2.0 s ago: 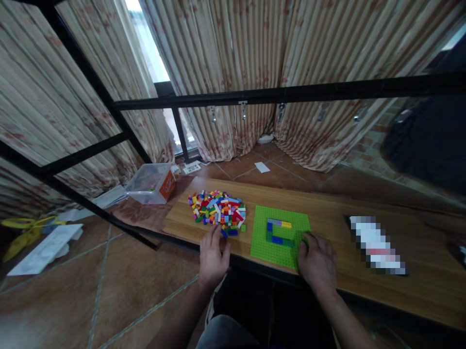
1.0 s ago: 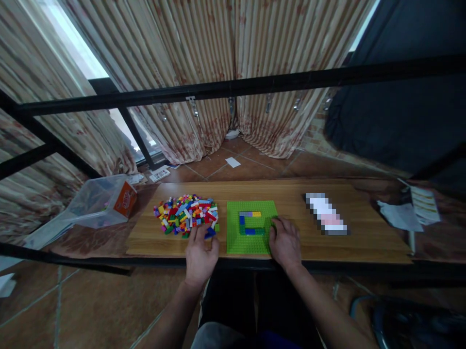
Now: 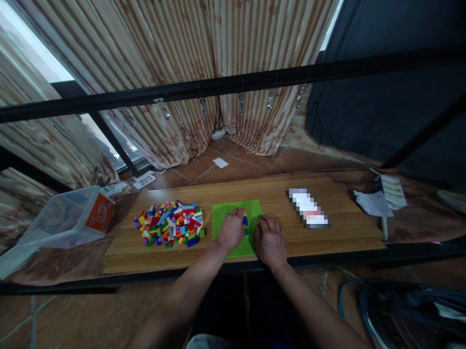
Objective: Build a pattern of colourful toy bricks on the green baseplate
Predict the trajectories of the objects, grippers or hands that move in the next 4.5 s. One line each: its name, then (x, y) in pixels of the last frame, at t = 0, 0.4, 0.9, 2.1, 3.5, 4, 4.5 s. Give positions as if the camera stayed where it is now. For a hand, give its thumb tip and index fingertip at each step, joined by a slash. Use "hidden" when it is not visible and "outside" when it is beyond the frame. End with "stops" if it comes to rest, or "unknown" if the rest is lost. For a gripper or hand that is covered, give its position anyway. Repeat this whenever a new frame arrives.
left hand: (240, 225)/(247, 212) (237, 220)/(238, 209) (237, 222)/(238, 225) (239, 222)/(242, 225) unknown
right hand: (259, 229)/(257, 221) (258, 229)/(257, 221) (253, 217)/(250, 219) (249, 218)/(246, 221) (250, 226)/(249, 229) (250, 223)/(249, 229) (248, 221)/(248, 227)

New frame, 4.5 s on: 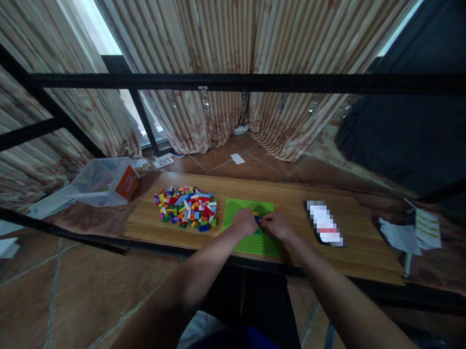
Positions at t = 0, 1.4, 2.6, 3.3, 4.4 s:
left hand: (255, 223)/(254, 223) (208, 226)/(213, 219) (222, 210)/(226, 207) (212, 216)/(220, 211) (214, 217)/(216, 209)
right hand: (260, 221)/(258, 226) (283, 239)/(280, 237) stops

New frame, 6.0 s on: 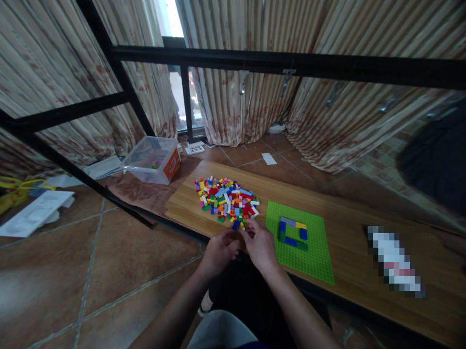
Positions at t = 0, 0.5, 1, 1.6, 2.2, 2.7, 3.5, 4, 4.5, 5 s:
small light blue brick: (242, 248) (234, 239) (288, 240) (307, 242) stops
small white brick: (248, 242) (242, 230) stops
left hand: (239, 244)/(238, 234) (238, 242)/(235, 235) (287, 244)/(295, 240) (302, 239)/(309, 242) (298, 237)/(309, 236) (299, 237)/(310, 235) (300, 237)/(308, 236) (298, 236)/(307, 234) (299, 245)/(304, 243) (302, 247)/(304, 243)
right hand: (244, 230)/(242, 222) (251, 243)/(246, 234) (319, 275)/(312, 267) (335, 263)/(325, 258) (307, 240)/(304, 236) (314, 244)/(305, 239) (316, 243)/(308, 237) (320, 240)/(313, 237) (310, 238)/(304, 240) (309, 238)/(303, 240)

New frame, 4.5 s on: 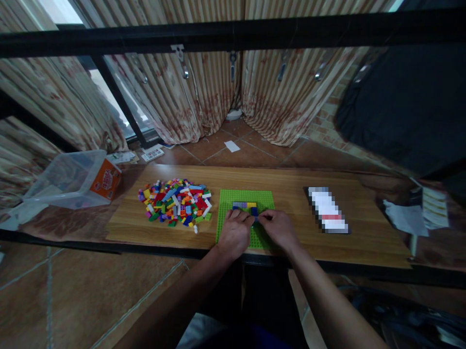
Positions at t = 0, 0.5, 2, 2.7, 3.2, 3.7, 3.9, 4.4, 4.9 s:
left hand: (250, 227)/(255, 223) (252, 227)/(256, 222) (248, 227)/(254, 218) (219, 251)/(225, 235) (190, 238)/(188, 229) (195, 229)/(191, 218) (192, 228)/(190, 217) (178, 236)/(181, 222) (166, 214)/(163, 207)
right hand: (260, 217)/(256, 219) (260, 217)/(256, 219) (258, 215)/(256, 220) (268, 230)/(263, 226) (284, 225)/(281, 222) stops

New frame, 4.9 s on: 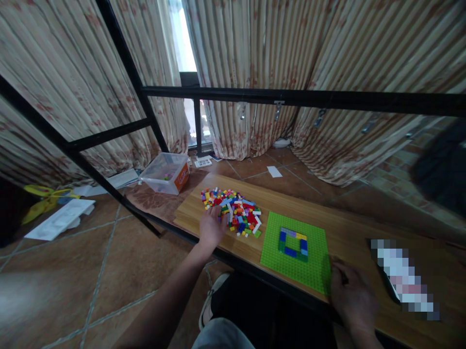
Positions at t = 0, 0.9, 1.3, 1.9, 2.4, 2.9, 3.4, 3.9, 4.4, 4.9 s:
long thin white brick: hidden hidden hidden hidden (267, 228) (290, 234) (296, 237) (293, 231) (297, 236) (297, 235)
left hand: (225, 215)/(222, 209) (232, 211)/(229, 208) (233, 211)/(230, 205) (236, 211)/(235, 204) (266, 230)/(268, 227) (287, 236)/(291, 232) (293, 235)/(301, 235) (291, 235)/(296, 235) stops

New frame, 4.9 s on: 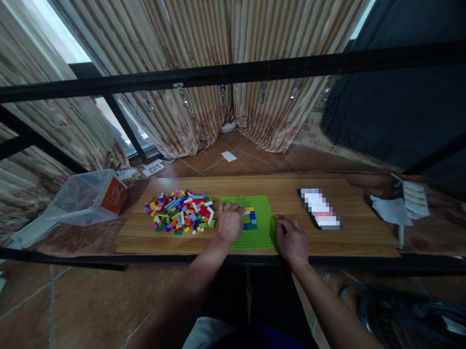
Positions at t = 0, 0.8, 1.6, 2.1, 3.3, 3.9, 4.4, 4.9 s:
left hand: (242, 214)/(246, 215) (239, 213)/(241, 204) (233, 210)/(235, 204) (234, 211)/(235, 205) (233, 211)/(235, 205) (233, 212)/(236, 208) stops
right hand: (281, 225)/(277, 224) (280, 225)/(276, 224) (251, 209)/(252, 209) stops

